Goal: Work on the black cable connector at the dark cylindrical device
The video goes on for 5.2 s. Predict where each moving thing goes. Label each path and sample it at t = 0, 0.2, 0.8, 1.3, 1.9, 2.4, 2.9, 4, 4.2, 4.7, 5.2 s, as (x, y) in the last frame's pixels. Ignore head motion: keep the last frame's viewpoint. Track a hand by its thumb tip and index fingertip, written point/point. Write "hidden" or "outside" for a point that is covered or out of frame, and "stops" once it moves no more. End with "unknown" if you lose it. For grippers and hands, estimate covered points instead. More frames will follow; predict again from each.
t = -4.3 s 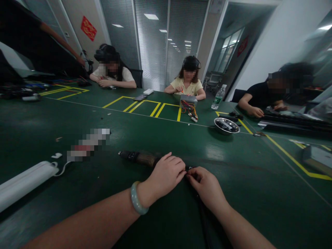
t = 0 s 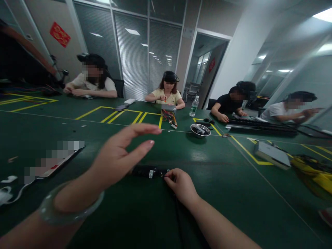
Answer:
left hand: (148, 145)/(154, 133) (159, 169)/(164, 166) (160, 174)/(162, 172) (158, 176)/(163, 171) (158, 176)/(161, 171) (158, 176)/(161, 175) (158, 176)/(160, 175) (158, 175)/(164, 174) stops

